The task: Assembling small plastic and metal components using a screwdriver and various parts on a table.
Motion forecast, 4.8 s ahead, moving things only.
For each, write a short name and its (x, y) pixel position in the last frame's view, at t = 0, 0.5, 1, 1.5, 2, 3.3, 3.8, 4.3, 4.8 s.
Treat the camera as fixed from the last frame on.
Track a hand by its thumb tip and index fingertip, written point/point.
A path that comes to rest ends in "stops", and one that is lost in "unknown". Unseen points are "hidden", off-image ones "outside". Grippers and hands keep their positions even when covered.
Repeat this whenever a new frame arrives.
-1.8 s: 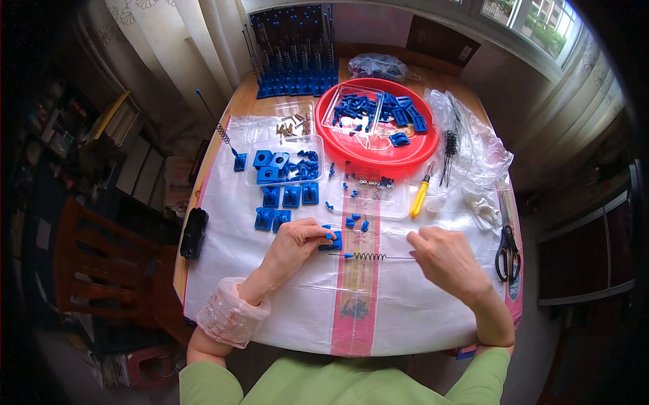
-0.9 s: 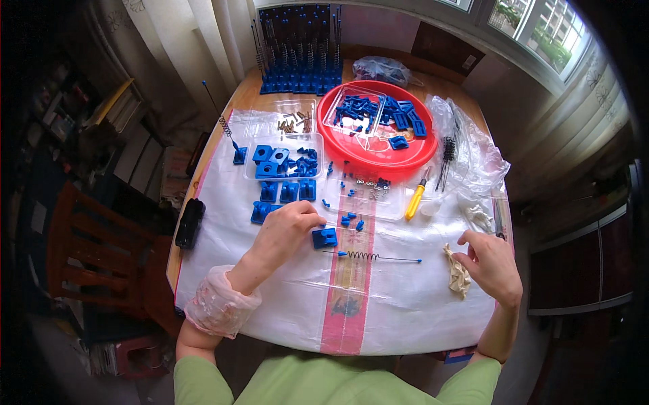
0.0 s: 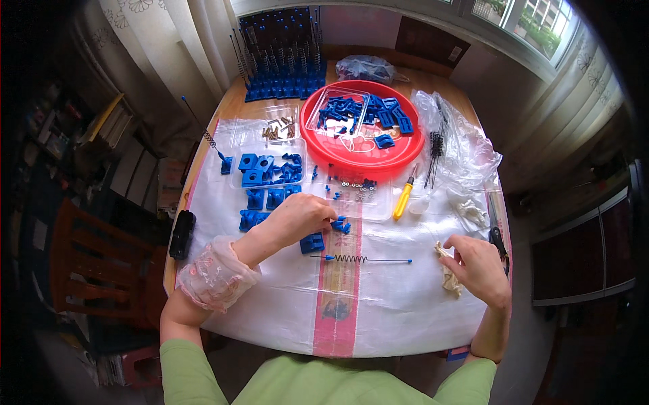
small white glue bottle: (418, 208) (418, 208) (418, 208) (418, 208) (427, 226) (413, 235) (412, 240) (408, 245) (408, 246)
left hand: (329, 226)/(332, 218) (332, 214)/(333, 209) (294, 256)/(293, 241) (308, 257)/(306, 236) (305, 255)/(304, 235) (307, 253)/(301, 236) (309, 252)/(306, 228) stops
right hand: (445, 260)/(452, 251) (441, 242)/(449, 231) (422, 220)/(433, 201) (422, 212)/(434, 205) (421, 232)/(426, 223) (416, 234)/(410, 230) (409, 237)/(410, 239) (406, 244)/(405, 244) (406, 246)/(405, 245)

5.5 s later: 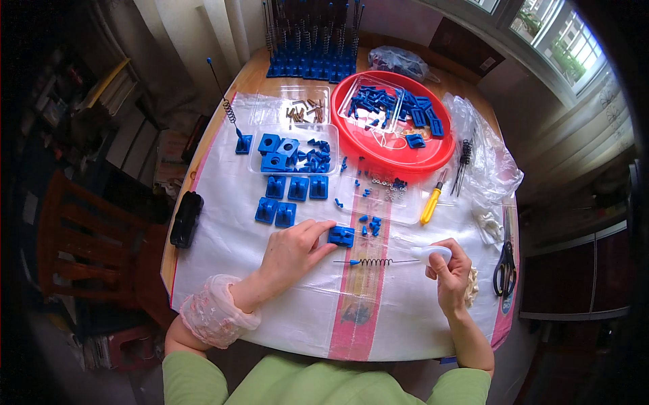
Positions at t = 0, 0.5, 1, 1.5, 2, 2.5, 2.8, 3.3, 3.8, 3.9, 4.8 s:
small white glue bottle: (434, 254) (433, 254) (434, 254) (433, 253) (433, 254) (433, 254) (433, 254) (435, 253) (463, 233) (466, 231) (445, 229)
right hand: (432, 253)/(429, 252) (431, 253)/(429, 253) (431, 252)/(429, 253) (430, 253)/(429, 252) (430, 252)/(428, 252) (431, 252)/(427, 252) (430, 252)/(428, 252) (436, 251)/(432, 249) (464, 237)/(464, 225) (464, 234)/(466, 223) (435, 235)/(444, 224)

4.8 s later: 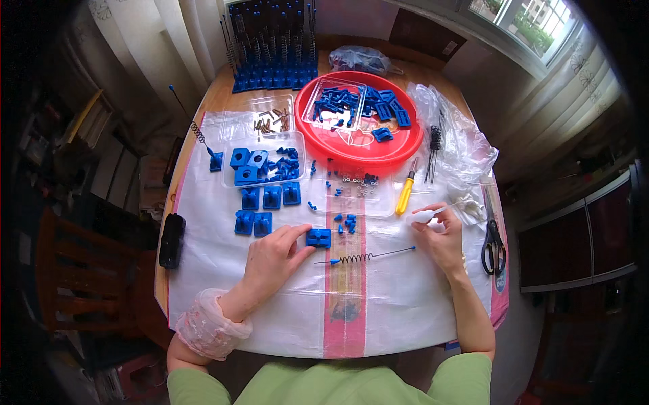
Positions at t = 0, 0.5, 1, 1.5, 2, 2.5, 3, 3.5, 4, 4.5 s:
coiled wire antenna with blue tips: (364, 257) (364, 257) (364, 257) (364, 258) (369, 263) (376, 255) (372, 250) (374, 257) (375, 260) (375, 264)
left hand: (311, 251)/(309, 228) (310, 251)/(310, 227) (304, 250)/(297, 231) (325, 273)/(325, 257) (329, 271)/(330, 265) (336, 275)/(341, 271) (333, 270)/(337, 262) (333, 271)/(337, 260) (334, 273)/(335, 264) (334, 275)/(336, 266)
right hand: (415, 224)/(422, 212) (412, 226)/(421, 214) (421, 241)/(433, 237) (373, 267)/(372, 254) (378, 278)/(379, 272) (362, 278)/(356, 262) (346, 266)/(339, 254) (349, 269)/(342, 255) (345, 271)/(341, 261) (344, 272)/(342, 263)

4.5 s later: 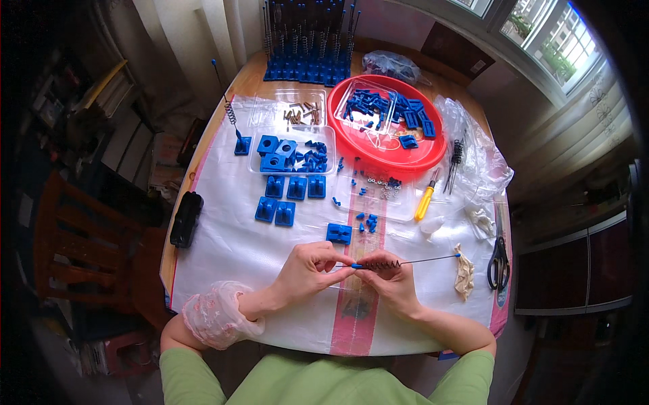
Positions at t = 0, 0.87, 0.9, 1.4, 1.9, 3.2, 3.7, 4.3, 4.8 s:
coiled wire antenna with blue tips: (392, 264) (411, 214) (410, 211) (376, 206) (370, 210) (367, 211) stops
left hand: (350, 272)/(353, 263) (335, 246)/(334, 220) (334, 245)/(334, 220) (333, 246)/(333, 223) stops
right hand: (360, 270)/(358, 261) (380, 241)/(381, 237) (378, 236)/(379, 232) (352, 224)/(355, 220) (349, 225)/(352, 222) (347, 226)/(354, 224) (347, 226)/(351, 223) (345, 226)/(356, 226) (346, 227)/(357, 226)

